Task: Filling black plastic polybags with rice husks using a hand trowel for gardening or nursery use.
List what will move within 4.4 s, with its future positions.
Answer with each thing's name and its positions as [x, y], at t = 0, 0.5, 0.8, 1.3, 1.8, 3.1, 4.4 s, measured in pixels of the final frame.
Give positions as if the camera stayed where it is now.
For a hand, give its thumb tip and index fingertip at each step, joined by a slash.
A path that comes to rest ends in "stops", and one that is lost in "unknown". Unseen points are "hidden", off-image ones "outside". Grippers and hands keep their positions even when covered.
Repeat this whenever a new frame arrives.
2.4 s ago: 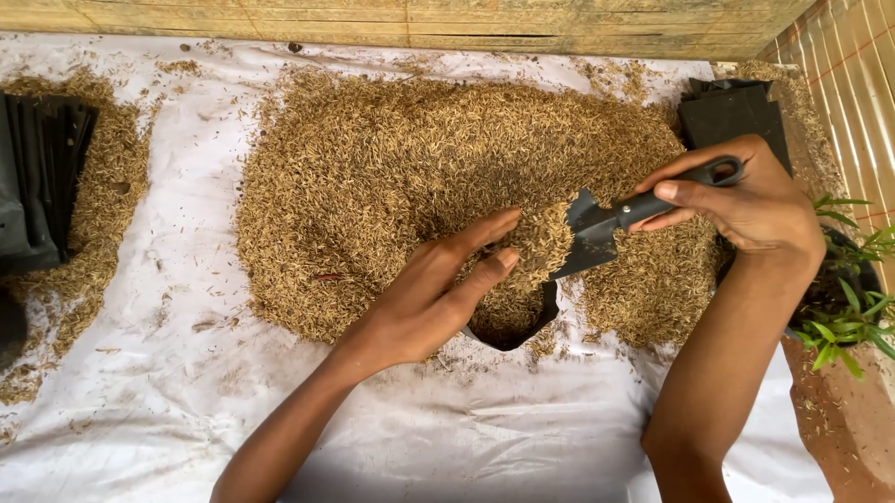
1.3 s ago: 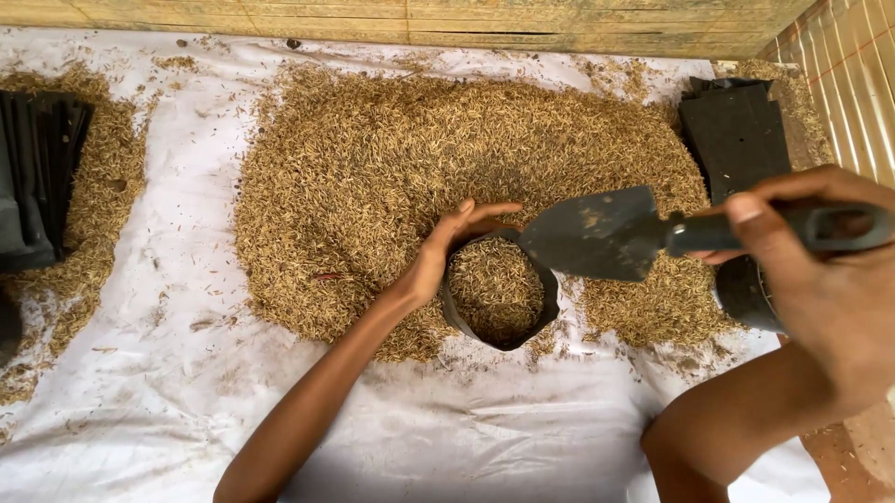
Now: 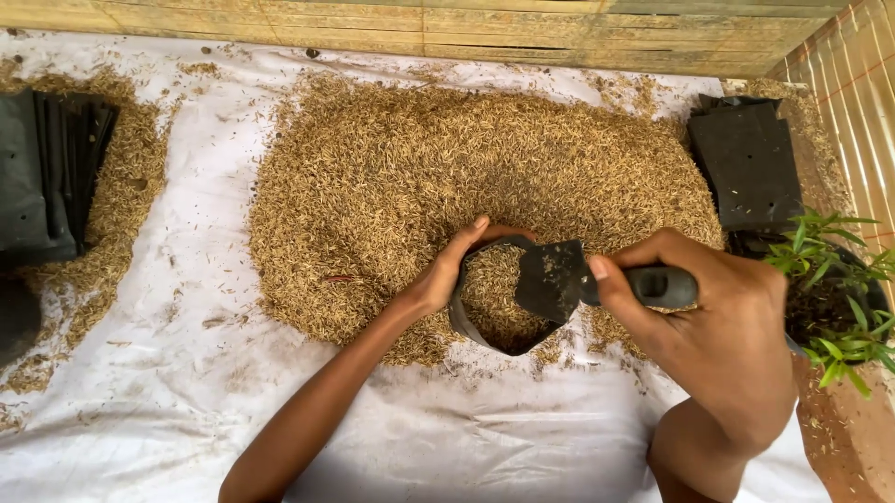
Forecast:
black hand trowel: [590, 284] [594, 284] [590, 275] [569, 271] [573, 281] [580, 277] [579, 292]
right hand: [601, 267]/[617, 271] [619, 255]/[634, 263] [615, 238]/[630, 258] [575, 244]/[589, 265] [594, 243]/[610, 264] [601, 237]/[609, 249] [580, 273]/[599, 288]

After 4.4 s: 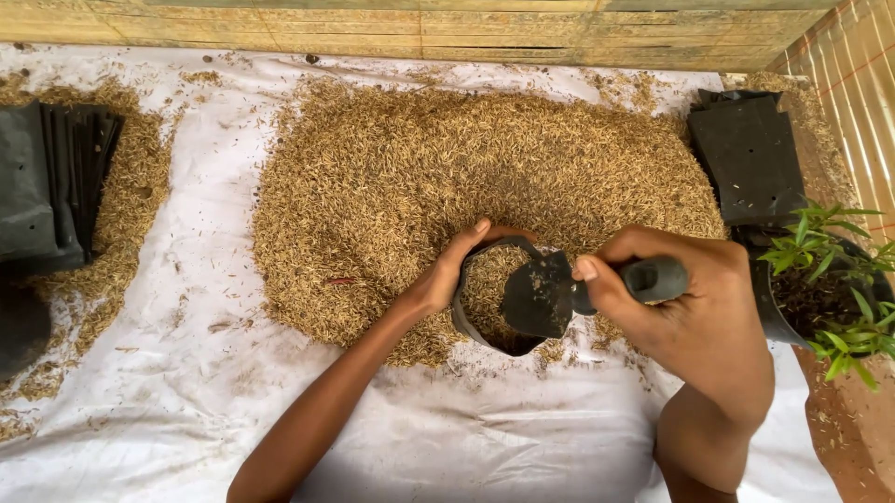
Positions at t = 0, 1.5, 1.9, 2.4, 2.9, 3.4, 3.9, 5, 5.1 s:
black hand trowel: [579, 291] [589, 281] [597, 279] [570, 279] [597, 275] [736, 227] [660, 213] [550, 200] [552, 201]
left hand: [483, 226]/[538, 238] [480, 230]/[502, 231] [479, 229]/[514, 243] [478, 225]/[514, 245] [473, 221]/[521, 239] [470, 227]/[509, 239] [474, 222]/[530, 238] [425, 196]/[448, 198] [434, 208]/[454, 206]
right hand: [579, 273]/[598, 286] [588, 251]/[600, 269] [618, 242]/[620, 260] [578, 268]/[582, 254] [621, 243]/[620, 242] [782, 170]/[785, 200] [702, 164]/[703, 177] [589, 171]/[580, 174] [595, 166]/[583, 167]

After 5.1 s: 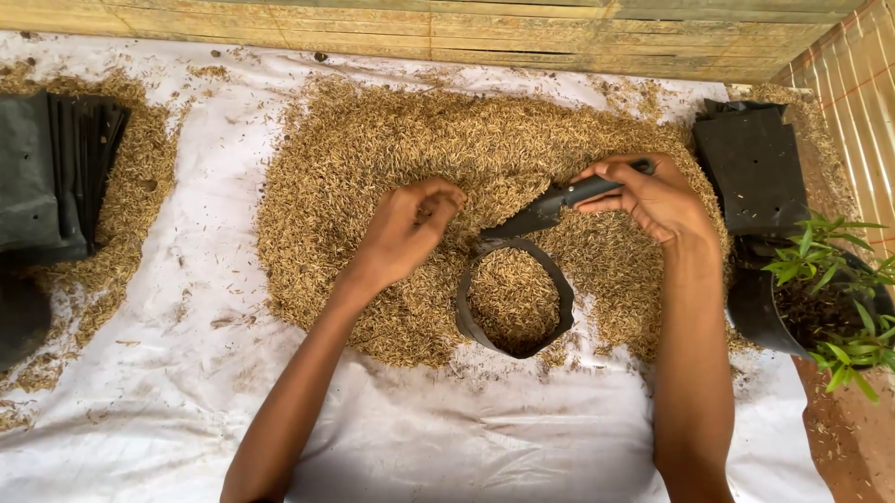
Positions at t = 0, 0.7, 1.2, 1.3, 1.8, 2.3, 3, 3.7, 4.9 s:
black hand trowel: [559, 203] [624, 217] [581, 250] [581, 250] [583, 249] [600, 246] [637, 244] [756, 197] [589, 199]
left hand: [442, 206]/[462, 205] [480, 266]/[487, 260] [470, 273]/[485, 252] [470, 272]/[486, 249] [471, 269]/[491, 247] [471, 269]/[492, 245] [471, 269]/[494, 246] [506, 290]/[514, 226] [519, 269]/[525, 266]
right hand: [604, 169]/[591, 169] [680, 177]/[662, 172] [619, 228]/[604, 218] [619, 243]/[602, 223] [625, 250]/[603, 216] [645, 258]/[624, 218] [690, 260]/[670, 218] [850, 134]/[821, 164] [632, 159]/[637, 146]

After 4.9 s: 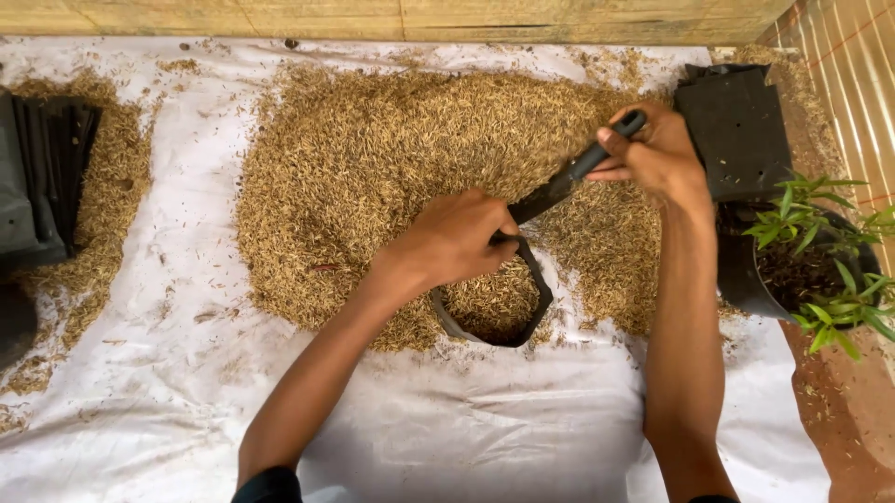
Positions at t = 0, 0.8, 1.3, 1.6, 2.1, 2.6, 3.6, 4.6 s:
black hand trowel: [566, 177] [609, 156] [593, 186] [584, 189] [578, 189] [589, 192] [616, 180] [588, 202]
open black polybag with rice husks: [492, 291] [505, 251] stops
left hand: [495, 251]/[502, 248] [466, 221]/[470, 218] [477, 221]/[448, 254] [483, 212]/[459, 253] [490, 198]/[453, 251] [491, 200]/[462, 254] [492, 201]/[510, 196] [473, 215]/[483, 231]
right hand: [607, 133]/[612, 120] [670, 116]/[680, 110] [658, 142]/[665, 122] [635, 154]/[648, 126] [613, 168]/[611, 106] [616, 188]/[612, 155] [640, 169]/[642, 146] [607, 215]/[608, 185]

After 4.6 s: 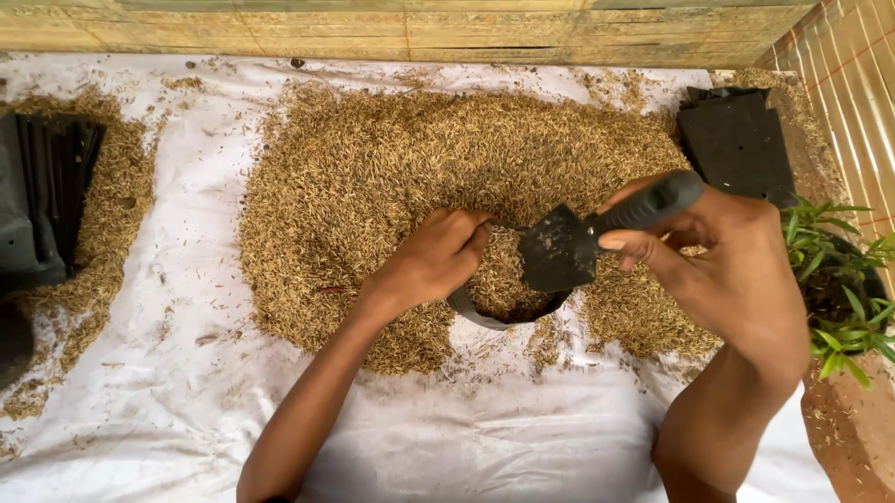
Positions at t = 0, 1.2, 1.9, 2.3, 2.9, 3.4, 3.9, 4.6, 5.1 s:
black hand trowel: [594, 232] [564, 247] [583, 233] [587, 233] [588, 238] [590, 241] [609, 252] [600, 248] [574, 233]
left hand: [478, 240]/[487, 255] [487, 263]/[492, 215] [470, 274]/[487, 216] [474, 269]/[489, 217] [484, 253]/[492, 233] [480, 249]/[471, 270] [483, 249]/[469, 267] [475, 248]/[456, 277] [471, 250]/[461, 273]
right hand: [614, 245]/[615, 216] [571, 264]/[572, 239] [594, 228]/[618, 195] [609, 228]/[633, 188] [600, 213]/[636, 191] [611, 203]/[640, 196] [631, 215]/[670, 201] [620, 214]/[639, 197] [601, 198]/[612, 181]

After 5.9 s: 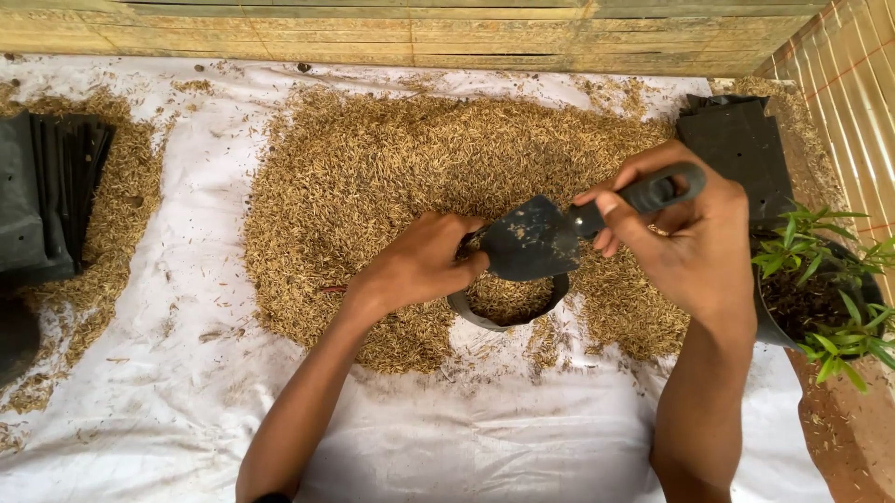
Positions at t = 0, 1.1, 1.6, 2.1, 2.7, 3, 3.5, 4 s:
black hand trowel: [579, 222] [586, 225] [601, 227] [592, 229] [600, 224] [585, 228] [565, 240] [569, 240]
left hand: [471, 263]/[484, 236] [484, 197]/[530, 213] [482, 196]/[535, 213] [480, 196]/[528, 209] [475, 191]/[524, 206] [470, 190]/[524, 206] [469, 184]/[540, 205] [469, 183]/[534, 204]
right hand: [601, 202]/[619, 186] [592, 207]/[618, 196] [623, 185]/[644, 187] [608, 195]/[632, 189] [630, 187]/[645, 198] [606, 194]/[615, 191] [575, 222]/[584, 214] [580, 215]/[593, 204]

